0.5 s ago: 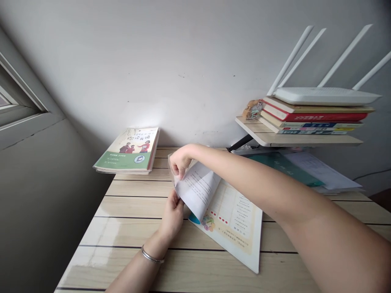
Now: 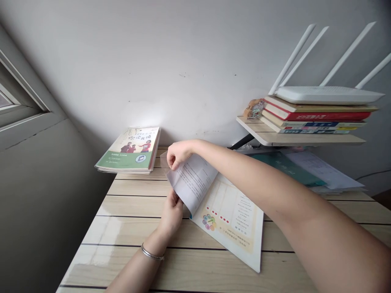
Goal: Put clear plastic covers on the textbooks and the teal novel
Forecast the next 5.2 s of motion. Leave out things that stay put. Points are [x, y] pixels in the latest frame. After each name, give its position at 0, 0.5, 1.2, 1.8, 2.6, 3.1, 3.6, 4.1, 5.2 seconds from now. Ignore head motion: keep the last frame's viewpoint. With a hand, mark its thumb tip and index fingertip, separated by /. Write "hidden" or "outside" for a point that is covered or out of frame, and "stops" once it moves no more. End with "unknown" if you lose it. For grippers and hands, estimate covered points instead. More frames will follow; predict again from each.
blue and orange textbook: [218, 208] [214, 204] [214, 198] [195, 201] [204, 206] [198, 202] stops
clear plastic book cover: [177, 169] [176, 170] [184, 165] [182, 165] [204, 163] [197, 166] [195, 163] [194, 163] [190, 163]
left hand: [187, 197]/[186, 186] [191, 211]/[191, 191] [193, 204]/[193, 195] [165, 193]/[165, 182] [195, 164]/[206, 159] [195, 151]/[194, 147] [191, 148]/[190, 145] [190, 146]/[190, 143] [182, 144]/[186, 144]
right hand: [175, 170]/[173, 170] [174, 168]/[174, 169] [205, 140]/[196, 138] [204, 144]/[199, 144] [206, 149]/[204, 151] [217, 138]/[214, 139] [210, 164]/[207, 164] unknown

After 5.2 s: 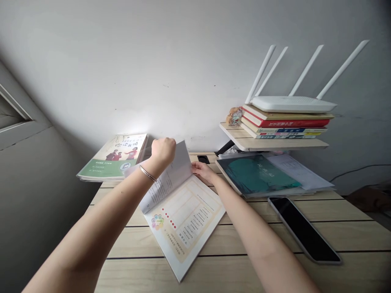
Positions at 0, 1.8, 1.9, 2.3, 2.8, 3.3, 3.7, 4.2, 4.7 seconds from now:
blue and orange textbook: [180, 208] [188, 220] [188, 222] [187, 224] [186, 224] [186, 224] [187, 226] [192, 211] [192, 203]
clear plastic book cover: [176, 169] [191, 220] [192, 224] [190, 226] [188, 225] [187, 226] [188, 226] [193, 211] [193, 203]
left hand: [167, 151]/[170, 152] [167, 252]/[184, 224] [174, 264]/[190, 235] [164, 248]/[175, 227] [167, 253]/[181, 236] [170, 260]/[181, 238] [166, 260]/[175, 230] [163, 222]/[171, 208] [168, 238]/[178, 225]
right hand: [190, 167]/[189, 167] [218, 202]/[213, 191] [220, 204]/[217, 190] [228, 207]/[222, 191] [196, 275]/[183, 264] [190, 281]/[179, 272] [194, 289]/[181, 278] [186, 255]/[175, 245] [200, 237]/[190, 233]

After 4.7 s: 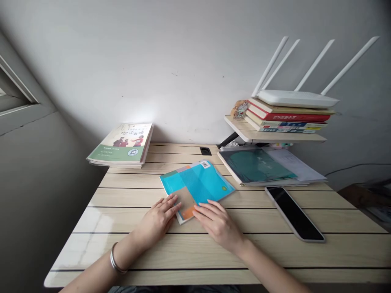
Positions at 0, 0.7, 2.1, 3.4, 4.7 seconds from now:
blue and orange textbook: [195, 188] [192, 193] [195, 199] [196, 199] [199, 197]
clear plastic book cover: [197, 188] [189, 174] [187, 168] [182, 167] [188, 161]
left hand: [173, 218]/[182, 207] [169, 176]/[171, 176] [164, 173]/[161, 171] [192, 194]/[187, 179] [177, 182]/[172, 173]
right hand: [203, 216]/[193, 214] [189, 171]/[183, 173] [212, 168]/[215, 174] [202, 178]/[202, 170] [207, 141]/[212, 140]

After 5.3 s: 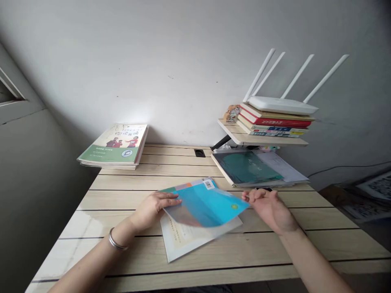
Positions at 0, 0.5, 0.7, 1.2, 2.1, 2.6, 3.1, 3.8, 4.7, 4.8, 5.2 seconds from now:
blue and orange textbook: [199, 213] [198, 218] [198, 218] [197, 207] [192, 194] [189, 193] [187, 185] [186, 187] stops
clear plastic book cover: [204, 208] [200, 219] [200, 219] [200, 198] [192, 194] [189, 193] [187, 185] [186, 187] stops
left hand: [169, 206]/[182, 202] [170, 234]/[186, 225] [170, 232]/[184, 225] [163, 195]/[177, 188] [161, 182]/[158, 186] [159, 191]/[156, 193] [154, 180]/[153, 186] [154, 185]/[154, 191] [158, 184]/[157, 191] [158, 183]/[156, 190] [157, 191]/[153, 196]
right hand: [272, 190]/[256, 201] [226, 194]/[227, 199] [221, 190]/[229, 199] [216, 183]/[219, 187] [213, 179]/[222, 189] [207, 168]/[206, 175] [205, 167]/[205, 170] [176, 160]/[176, 162] [164, 152]/[169, 162] [164, 152]/[169, 161] [162, 155]/[167, 163]

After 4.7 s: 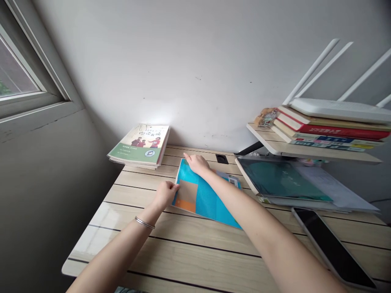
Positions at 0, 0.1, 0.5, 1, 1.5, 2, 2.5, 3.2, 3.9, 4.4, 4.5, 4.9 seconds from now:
left hand: [178, 186]/[176, 193] [177, 185]/[175, 192] [176, 193]/[172, 198] [179, 184]/[175, 188] [169, 196]/[174, 188] [166, 193]/[176, 186] [174, 202]/[170, 195] [167, 192]/[169, 200] [168, 189]/[170, 187] [174, 181]/[173, 185] [176, 181]/[174, 183] [177, 185]/[174, 180]
right hand: [185, 154]/[188, 164] [185, 154]/[189, 163] [182, 157]/[186, 165] [175, 159]/[184, 167] [178, 163]/[180, 161] [195, 205]/[191, 188] [187, 191]/[186, 197] [181, 206]/[178, 206] [196, 223]/[191, 224] [240, 184]/[237, 185] [240, 186]/[237, 189] [236, 191]/[237, 193]

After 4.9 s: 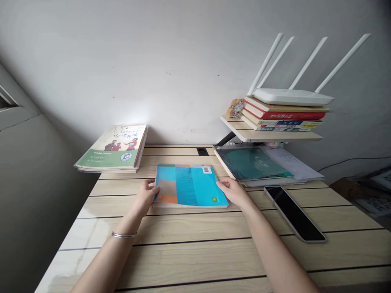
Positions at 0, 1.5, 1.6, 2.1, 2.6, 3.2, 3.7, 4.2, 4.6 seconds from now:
blue and orange textbook: [189, 186] [190, 190] [190, 190] [191, 192] [190, 196] stops
clear plastic book cover: [189, 186] [190, 190] [190, 190] [191, 192] [190, 196] stops

